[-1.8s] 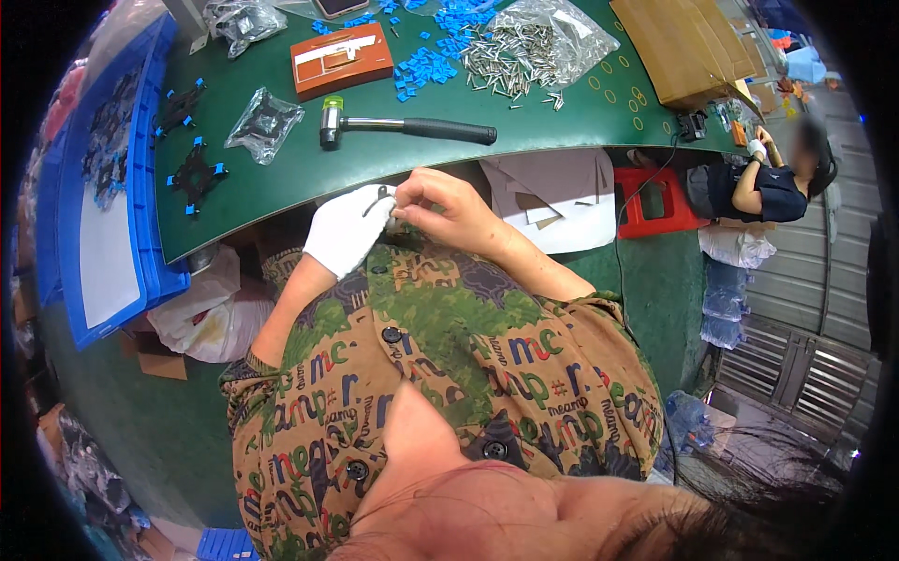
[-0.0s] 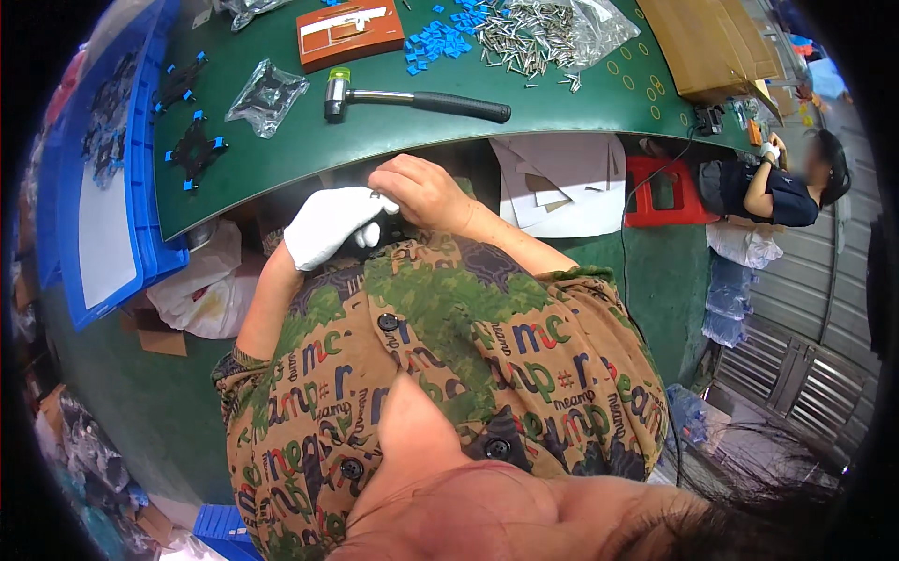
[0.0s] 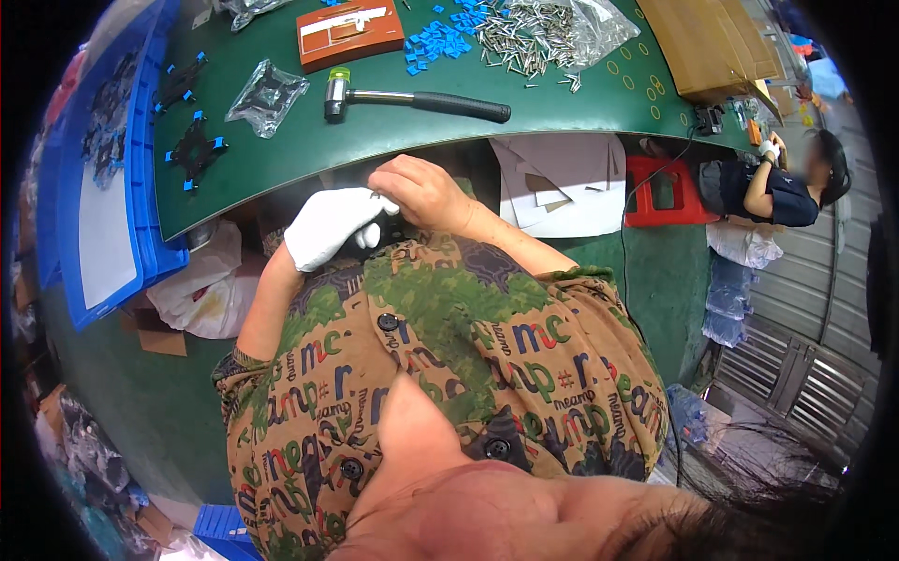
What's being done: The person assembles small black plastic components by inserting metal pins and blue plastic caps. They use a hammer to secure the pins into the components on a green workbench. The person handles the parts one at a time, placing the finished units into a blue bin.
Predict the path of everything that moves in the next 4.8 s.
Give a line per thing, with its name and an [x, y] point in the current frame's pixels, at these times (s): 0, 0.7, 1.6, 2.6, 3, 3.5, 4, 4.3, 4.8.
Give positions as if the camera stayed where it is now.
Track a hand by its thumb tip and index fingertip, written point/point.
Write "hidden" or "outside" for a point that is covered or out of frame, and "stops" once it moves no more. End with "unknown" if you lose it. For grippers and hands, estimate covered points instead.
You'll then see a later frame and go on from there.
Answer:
black X-shaped bracket: [382, 233] [386, 230] [390, 232] [395, 237] [396, 238] [396, 241] [340, 226] [354, 189] [369, 184]
blue plastic cap: hidden hidden hidden [388, 202] [390, 203] [382, 207] [375, 210] [371, 213] [388, 199]
left hand: [378, 206]/[389, 212] [382, 206]/[393, 216] [384, 208]/[395, 219] [391, 213]/[395, 226] [394, 216]/[398, 226] [394, 220]/[389, 235] [335, 198]/[352, 198] [339, 194]/[353, 148] [369, 177]/[380, 158]
right hand: [386, 194]/[377, 184] [445, 86]/[444, 75] [403, 85]/[401, 75] [398, 202]/[402, 200] [399, 203]/[402, 198] [394, 216]/[410, 209] [416, 157]/[419, 149] [531, 86]/[532, 80] [517, 81]/[514, 76]

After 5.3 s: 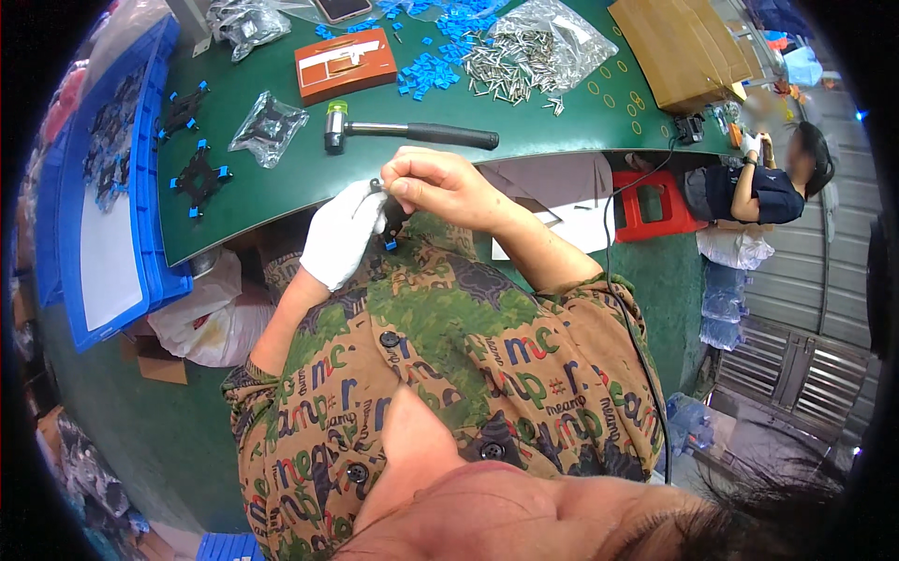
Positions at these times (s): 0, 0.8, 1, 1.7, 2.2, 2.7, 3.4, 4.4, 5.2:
black X-shaped bracket: [389, 215] [378, 254] [378, 258] [379, 259] [378, 259] [378, 259] [382, 263] stops
blue plastic cap: [391, 245] [360, 283] [359, 286] hidden hidden hidden hidden hidden hidden
blue plastic cap: hidden hidden hidden hidden hidden hidden [389, 187] [379, 222] hidden
metal pin: [382, 188] [372, 217] [373, 222] [372, 220] [380, 221] [380, 221] [382, 222] hidden hidden
left hand: [375, 199]/[381, 197] [370, 230]/[382, 233] [370, 233]/[383, 237] [372, 234]/[380, 245] [380, 231]/[385, 246] [379, 235]/[385, 248] stops
right hand: [393, 187]/[387, 192] [383, 215]/[369, 204] [380, 217]/[373, 208] [378, 221]/[375, 212] [443, 96]/[440, 89] [404, 98]/[432, 99] [398, 186]/[404, 185] [389, 223]/[400, 223] [384, 232]/[398, 232]

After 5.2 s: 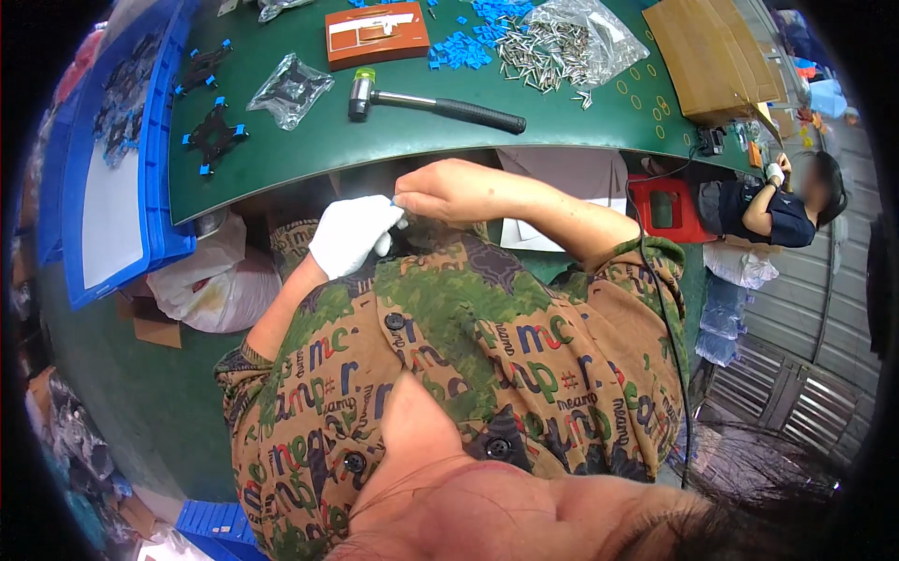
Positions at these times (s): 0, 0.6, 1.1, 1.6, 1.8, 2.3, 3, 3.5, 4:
black X-shaped bracket: [396, 241] [357, 210] [249, 161] [401, 158] [406, 160] [409, 179] [394, 223] [378, 224] [382, 234]
blue plastic cap: hidden [350, 237] [268, 197] [411, 194] [408, 197] hidden hidden [356, 253] hidden
blue plastic cap: hidden hidden [286, 137] [438, 143] [435, 155] [428, 185] [419, 227] [403, 230] [408, 244]
metal pin: hidden hidden hidden [476, 79] [419, 129] [402, 157] [382, 191] [372, 186] [373, 197]
left hand: [394, 210]/[398, 228] [344, 204]/[366, 191] [237, 153]/[238, 121] [391, 137]/[407, 127] [399, 137]/[409, 133] [406, 157]/[402, 157] [385, 201]/[395, 208] [370, 196]/[381, 208] [373, 209]/[381, 218]
right hand: [402, 204]/[415, 206] [456, 133]/[455, 123] [518, 85]/[518, 78] [485, 81]/[480, 77] [433, 132]/[428, 124] [402, 149]/[400, 133] [401, 192]/[386, 177] [383, 187]/[380, 179] [381, 200]/[380, 192]

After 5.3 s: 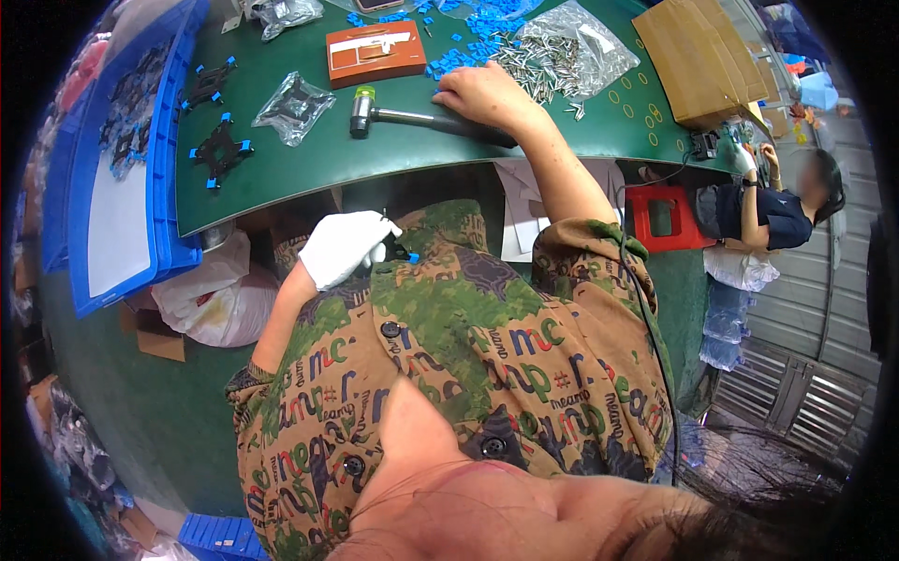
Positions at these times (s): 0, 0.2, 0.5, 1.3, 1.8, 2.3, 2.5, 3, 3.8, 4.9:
black X-shaped bracket: [391, 247] [390, 249] [390, 248] [392, 252] [387, 247] [356, 28] [358, 32] [383, 26] [374, 32] [373, 29]
black-handled mallet: [428, 122] [428, 122] [428, 122] [428, 122] [428, 122] [441, 123] [470, 91] [442, 31] [498, 12] [455, 6]
blue plastic cap: hidden [410, 136] [389, 211] [390, 220] [373, 222] [328, 23] hidden hidden hidden hidden
left hand: [386, 228]/[394, 238] [387, 229]/[393, 238] [386, 228]/[391, 241] [394, 237]/[389, 247] [372, 243]/[384, 236] [340, 36]/[354, 26] [348, 30]/[352, 26] [372, 26]/[372, 31] [366, 33]/[370, 8] [362, 30]/[352, 14]
right hand: [440, 99]/[448, 92] [417, 142]/[421, 135] [399, 215]/[400, 212] [400, 227]/[404, 223] [383, 224]/[411, 230] [442, 137]/[449, 118] [472, 113]/[486, 94] [445, 54]/[445, 35] [493, 47]/[496, 23] [459, 38]/[460, 20]

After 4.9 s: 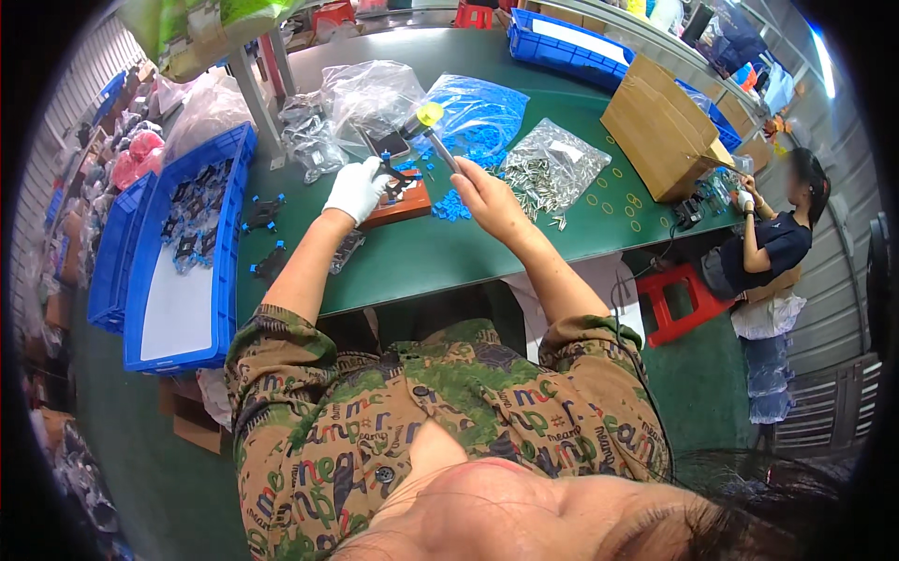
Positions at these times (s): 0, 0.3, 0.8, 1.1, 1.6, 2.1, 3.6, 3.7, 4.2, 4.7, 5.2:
black X-shaped bracket: [393, 178] [398, 178] [393, 174] [315, 163] [298, 176] [304, 194] stops
black X-shaped bracket: [344, 248] [344, 248] [344, 248] [344, 248] [344, 248] [344, 248] [332, 238] [332, 241] [359, 294] [363, 296] [371, 314]
small clear plastic bag: [346, 250] [346, 250] [346, 250] [346, 250] [346, 250] [346, 250] [338, 227] [338, 226] [338, 242] [326, 244] [386, 157]
black-handled mallet: [447, 156] [441, 149] [487, 136] [492, 235] [464, 277] [436, 265] [439, 263] [439, 263] [446, 253] stops
left hand: [385, 177]/[376, 163] [384, 176]/[376, 168] [385, 175]/[378, 162] [309, 172]/[301, 159] [303, 181]/[300, 176] [327, 206]/[318, 206] [342, 247]/[347, 239] [344, 253]/[350, 245] [362, 317]/[361, 302] [349, 319]/[368, 328] [359, 330]/[360, 330]
right hand: [455, 181]/[455, 165] [451, 168]/[449, 149] [488, 160]/[477, 145] [488, 254]/[488, 239] [461, 290]/[460, 274] [440, 272]/[438, 253] [442, 271]/[444, 256] [443, 270]/[445, 254] [399, 253]/[396, 230] [343, 247]/[345, 229] [400, 157]/[391, 148]

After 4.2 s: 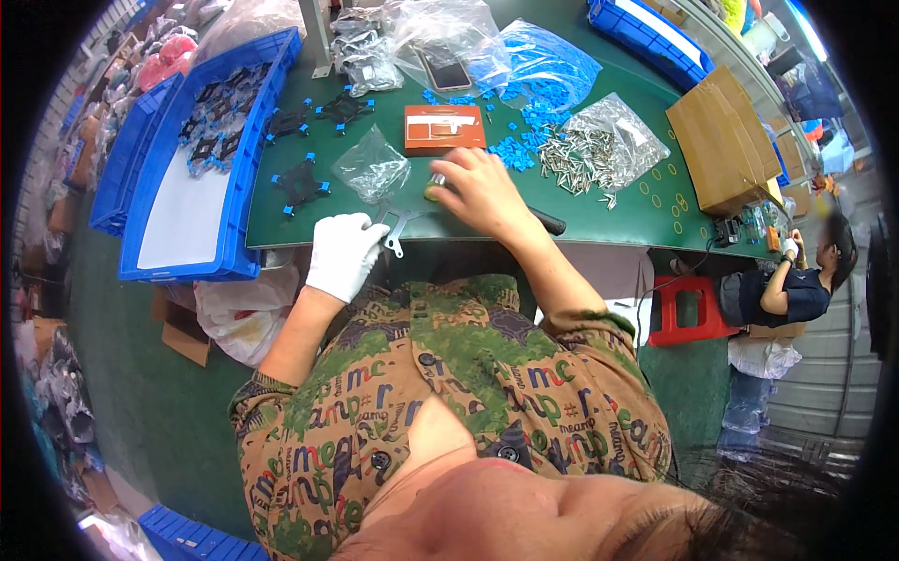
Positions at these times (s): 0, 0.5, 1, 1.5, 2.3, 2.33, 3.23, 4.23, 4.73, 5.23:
black X-shaped bracket: [385, 229] [388, 230] [391, 250] [414, 272] [401, 240] [403, 236] [458, 241] [450, 250] [440, 277] [440, 281]
small clear plastic bag: [371, 165] [356, 165] [442, 87] [441, 44] hidden hidden hidden hidden hidden hidden
left hand: [380, 250]/[383, 234] [365, 249]/[383, 262] [373, 262]/[373, 262] [401, 293]/[403, 289] [388, 257]/[393, 242] [388, 254]/[393, 240] [436, 236]/[445, 222] [449, 245]/[446, 249] [427, 280]/[439, 276] [431, 278]/[437, 281]
right hand: [435, 191]/[437, 166] [374, 172]/[379, 152] [456, 90]/[448, 78] [454, 43]/[456, 36] [569, 151]/[569, 144] [571, 162]/[571, 155] [546, 184]/[545, 178] [453, 237]/[449, 231] [447, 257]/[432, 242] [444, 264]/[438, 255]

